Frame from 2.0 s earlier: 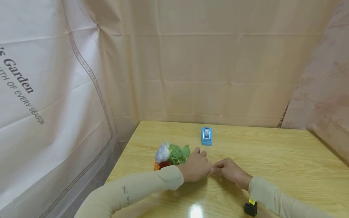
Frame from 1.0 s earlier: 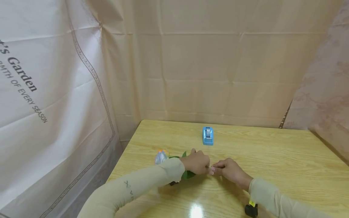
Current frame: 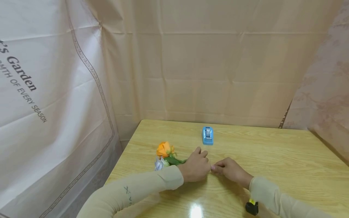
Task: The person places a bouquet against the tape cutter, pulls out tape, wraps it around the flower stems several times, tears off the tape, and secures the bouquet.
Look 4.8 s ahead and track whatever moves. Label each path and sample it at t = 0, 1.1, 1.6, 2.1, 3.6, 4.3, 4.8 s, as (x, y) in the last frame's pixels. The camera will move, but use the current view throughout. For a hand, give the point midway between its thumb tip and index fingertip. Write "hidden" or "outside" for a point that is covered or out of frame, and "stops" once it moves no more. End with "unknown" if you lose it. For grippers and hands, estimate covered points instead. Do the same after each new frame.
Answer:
bouquet of artificial flowers: (172, 160) (174, 156) (176, 158) (172, 156) (180, 153) (176, 150) (179, 150)
left hand: (205, 172) (206, 168) (206, 168) (206, 169) (210, 163) (206, 167) (209, 163)
right hand: (211, 169) (211, 167) (211, 167) (211, 167) (216, 162) stops

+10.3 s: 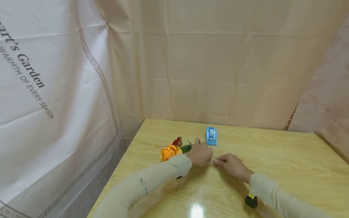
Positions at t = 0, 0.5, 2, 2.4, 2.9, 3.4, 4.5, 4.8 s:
bouquet of artificial flowers: (179, 150) (180, 150) (181, 148) (182, 147) (182, 145) stops

